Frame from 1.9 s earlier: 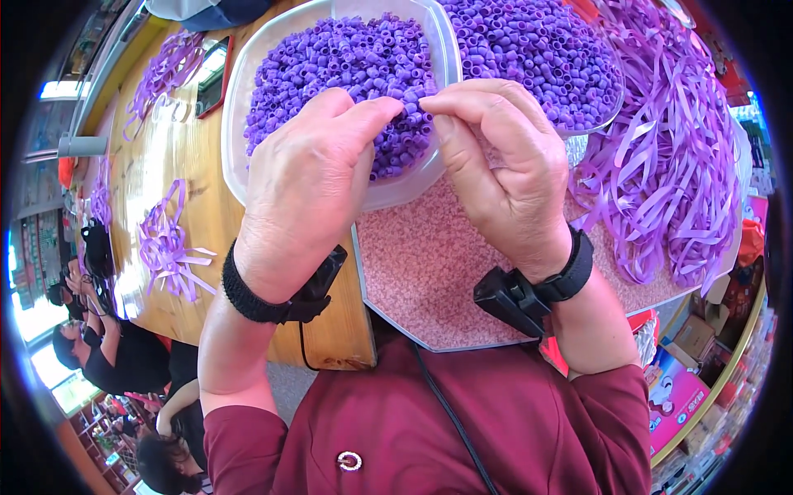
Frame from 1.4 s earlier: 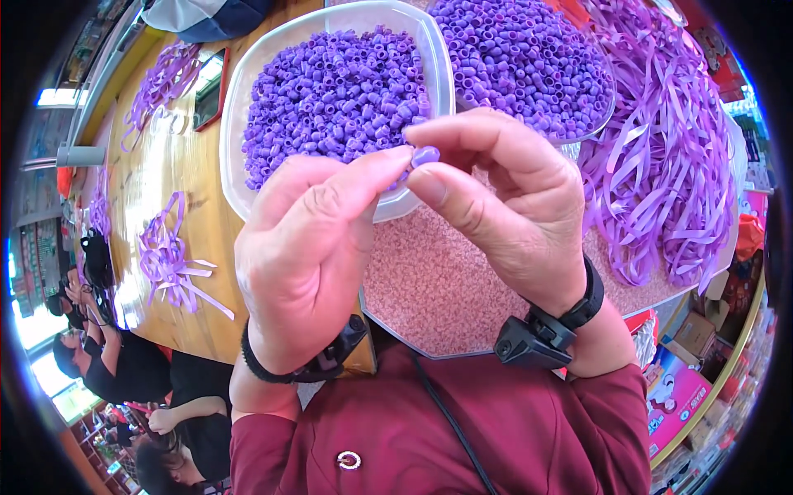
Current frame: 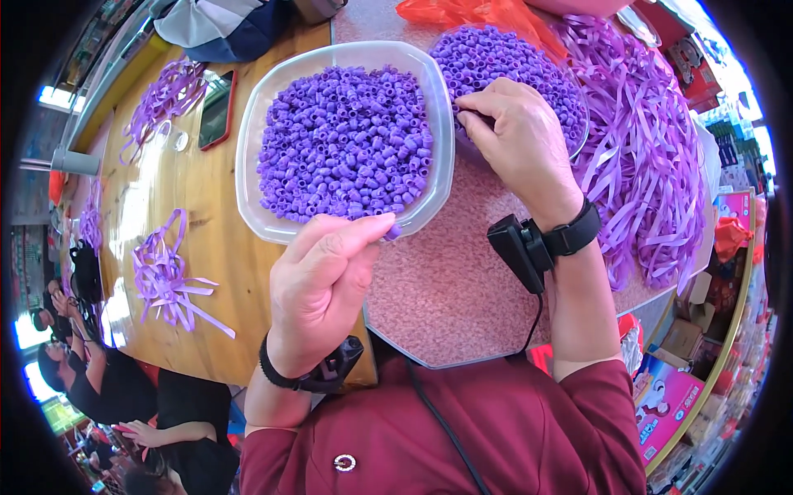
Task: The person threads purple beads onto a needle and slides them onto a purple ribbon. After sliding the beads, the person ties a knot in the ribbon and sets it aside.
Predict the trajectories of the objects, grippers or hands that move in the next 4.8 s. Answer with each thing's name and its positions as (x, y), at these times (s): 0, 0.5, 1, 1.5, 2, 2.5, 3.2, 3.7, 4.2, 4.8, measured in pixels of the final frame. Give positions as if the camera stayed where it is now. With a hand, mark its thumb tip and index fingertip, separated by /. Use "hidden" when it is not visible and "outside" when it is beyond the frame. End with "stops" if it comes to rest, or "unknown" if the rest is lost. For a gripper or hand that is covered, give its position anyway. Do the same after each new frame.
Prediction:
thin metal needle: hidden hidden (399, 234) (399, 240) (402, 253) (397, 249) (395, 258) (403, 250) (410, 248) (396, 233)
purple bead: (392, 231) (396, 234) (385, 241) (383, 249) (386, 258) (377, 256) (371, 263) hidden hidden hidden
purple bead: hidden hidden (456, 157) (420, 230) (398, 240) hidden hidden (427, 234) (419, 236) (367, 250)
left hand: (370, 244)/(383, 220) (372, 245)/(389, 221) (360, 251)/(370, 220) (360, 260)/(364, 239) (377, 268)/(373, 232) (380, 258)/(374, 241) (378, 262)/(370, 245) (384, 259)/(377, 254) (383, 255)/(383, 248) (387, 253)/(389, 222)
right hand: (474, 115)/(471, 102) (483, 110)/(480, 100) (481, 143)/(454, 102) (437, 220)/(410, 155) (414, 223)/(393, 184) (394, 236)/(390, 208) (399, 233)/(385, 225) (436, 171)/(413, 202) (421, 183)/(406, 189) (382, 248)/(386, 191)

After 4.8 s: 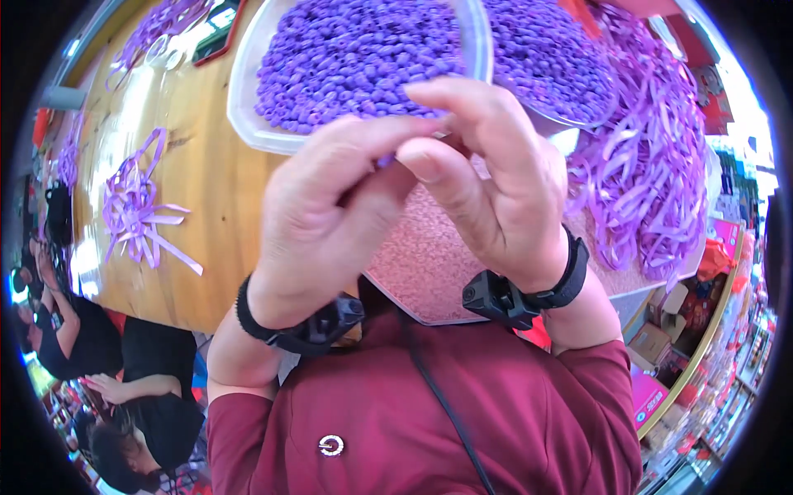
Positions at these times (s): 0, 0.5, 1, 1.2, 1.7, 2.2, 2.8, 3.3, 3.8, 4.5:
thin metal needle: (425, 142) (412, 129) (450, 206) (464, 238) (492, 311) (495, 295) (482, 322) (466, 313) (466, 307) (467, 298)
purple bead: hidden hidden hidden hidden hidden hidden (448, 325) (437, 320) (435, 315) (432, 308)
purple bead: (385, 160) hidden hidden hidden hidden hidden hidden hidden hidden (449, 302)
purple satin ribbon: hidden (564, 213) (552, 210) (538, 231) (506, 295) (494, 300) (494, 305) (499, 313) (494, 299) (469, 279)
left hand: (408, 168)/(421, 126) (404, 154)/(420, 132) (373, 258)/(384, 236) (388, 300)/(405, 279) (482, 342)/(486, 251) (480, 313)/(483, 293) (441, 333)/(457, 256) (438, 338)/(479, 290) (436, 322)/(475, 293) (410, 320)/(420, 291)
right hand: (414, 150)/(432, 82) (595, 256)/(596, 233) (564, 220)/(564, 212) (549, 246)/(544, 236) (527, 301)/(518, 279) (519, 284)/(509, 277) (546, 299)/(535, 277) (519, 314)/(514, 290) (497, 307)/(505, 297) (484, 311)/(492, 314)

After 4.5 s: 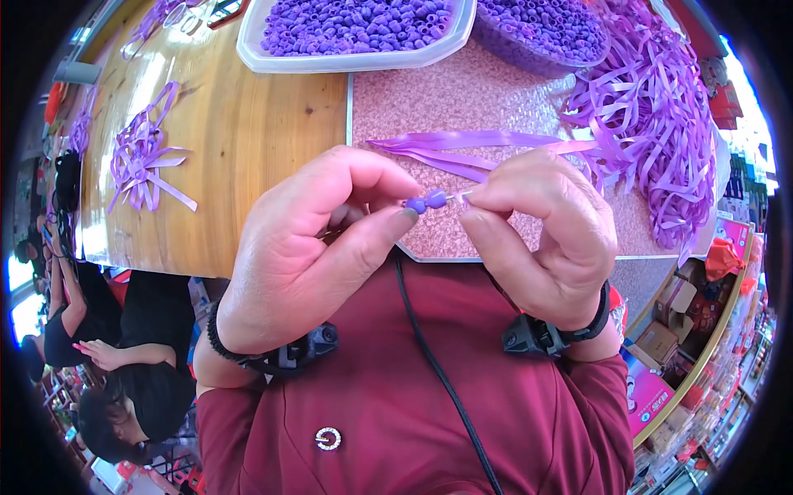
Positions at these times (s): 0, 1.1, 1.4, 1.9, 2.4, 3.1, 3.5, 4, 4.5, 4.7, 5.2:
thin metal needle: (455, 194) (366, 257) (287, 249) hidden hidden hidden hidden hidden hidden hidden hidden
purple satin ribbon: (452, 161) (420, 158) (381, 212) (389, 158) (361, 207) (138, 150) (77, 154) (92, 165) (77, 277) (77, 292) (131, 164)
left hand: (392, 218)/(402, 184) (340, 265)/(325, 265) (264, 260)/(258, 269) (184, 241)/(184, 247) (292, 220)/(315, 154) (50, 171)/(54, 158) unknown
right hand: (474, 207)/(481, 198) (387, 271)/(380, 243) (473, 193)/(469, 173) (580, 130)/(570, 113) (355, 233)/(333, 198) (626, 76)/(628, 68) (661, 67)/(658, 62) (663, 101)/(675, 97) (373, 98)/(341, 12) (97, 321)/(82, 248) (413, 122)/(410, 145)

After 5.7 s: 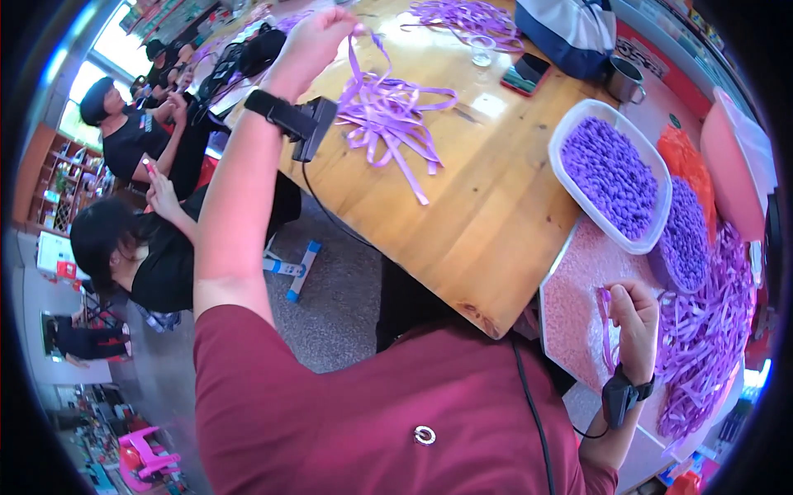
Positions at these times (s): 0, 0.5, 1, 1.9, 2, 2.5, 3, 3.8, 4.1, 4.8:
thin metal needle: hidden hidden (549, 144) (627, 208) (630, 210) hidden hidden hidden hidden (547, 280)
purple satin ribbon: (365, 68) (397, 140) (385, 112) stops
purple bead: hidden hidden hidden hidden hidden hidden hidden (633, 272) (617, 297) (535, 280)
left hand: (345, 19)/(353, 20) (404, 137)/(405, 145) (528, 145)/(545, 138) (609, 193)/(618, 196) (611, 196)/(622, 199) (608, 200)/(615, 203) (610, 202)/(624, 209) (609, 262)/(638, 259) (600, 289)/(631, 287) (526, 282)/(542, 276)
right hand: (618, 287)/(607, 289) (617, 288)/(608, 289) (626, 259)/(619, 255) (577, 291)/(581, 285) (578, 290)/(582, 284) (576, 293)/(580, 287) (573, 297)/(581, 286) (623, 286)/(632, 271) (608, 305)/(612, 297) (670, 244)/(669, 237)

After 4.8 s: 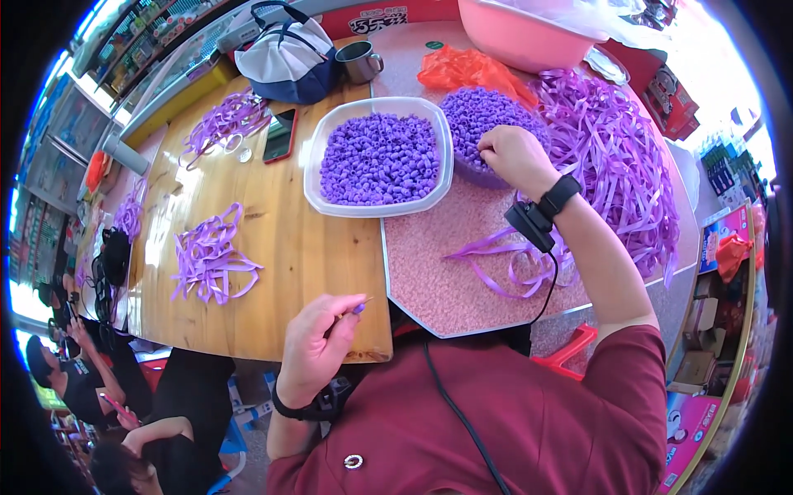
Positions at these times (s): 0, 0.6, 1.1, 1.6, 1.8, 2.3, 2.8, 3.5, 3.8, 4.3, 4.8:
thin metal needle: (368, 299) (390, 291) (433, 269) (420, 269) (422, 272) hidden hidden (439, 263) (428, 264) (411, 267) (389, 272)
purple bead: (358, 308) (377, 301) (418, 280) (410, 277) (403, 284) (363, 297) (388, 307) hidden hidden hidden hidden
purple bead: hidden (470, 224) (447, 263) (431, 265) (413, 277) (370, 295) (396, 305) (431, 276) (422, 276) (340, 261) (384, 287)
purple satin ribbon: (502, 257) (502, 257) (502, 257) (502, 257) (502, 257) (502, 257) (483, 246) (466, 234) (461, 282) (452, 285) (412, 278)
left hand: (353, 315)/(360, 301) (368, 306)/(379, 287) (402, 286)/(414, 264) (393, 285)/(407, 261) (399, 291)/(406, 264) (365, 305)/(370, 284) (388, 316)/(400, 297) (421, 283)/(440, 272) (411, 283)/(430, 273) (335, 271)/(349, 250) (375, 296)/(389, 271)
right hand: (486, 152)/(484, 146) (484, 200)/(456, 211) (462, 255)/(436, 254) (437, 269)/(424, 248) (422, 287)/(413, 243) (495, 275)/(500, 263) (477, 267)/(480, 259) (446, 287)/(445, 277) (468, 258)/(461, 234) (516, 192)/(508, 188) (426, 277)/(416, 251)

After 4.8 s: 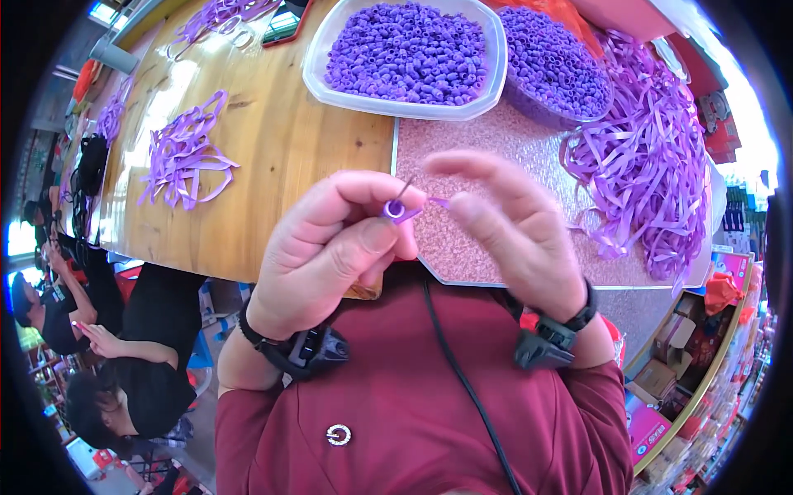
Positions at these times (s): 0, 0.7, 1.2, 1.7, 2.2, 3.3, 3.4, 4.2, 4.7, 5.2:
thin metal needle: (405, 188) (433, 215) (436, 205) (441, 225) (396, 210) (433, 235) (434, 235) (438, 231) (440, 229) (440, 251)
purple bead: hidden (399, 233) (405, 231) (412, 244) (373, 228) hidden hidden hidden hidden (403, 261)
purple bead: (394, 209) (414, 230) (419, 226) (426, 241) (385, 225) (414, 240) hidden hidden hidden (419, 257)
purple satin ribbon: (434, 203) (425, 239) (418, 264) (441, 275) (446, 219) (444, 238) (437, 245) (437, 241) (434, 237) (437, 249)
left hand: (378, 221)/(404, 187) (406, 251)/(420, 211) (405, 249)/(416, 207) (410, 258)/(420, 223) (368, 244)/(376, 207) (396, 246)/(431, 214) (397, 247)/(432, 216) (398, 252)/(426, 222) (397, 244)/(423, 224) (384, 270)/(390, 241)
right hand: (453, 206)/(445, 167) (436, 230)/(417, 211) (447, 236)/(418, 212) (442, 235)/(422, 224) (472, 203)/(457, 199) (458, 229)/(458, 220) (457, 231)/(458, 222) (447, 243)/(455, 223) (443, 242)/(448, 238) (448, 267)/(444, 259)

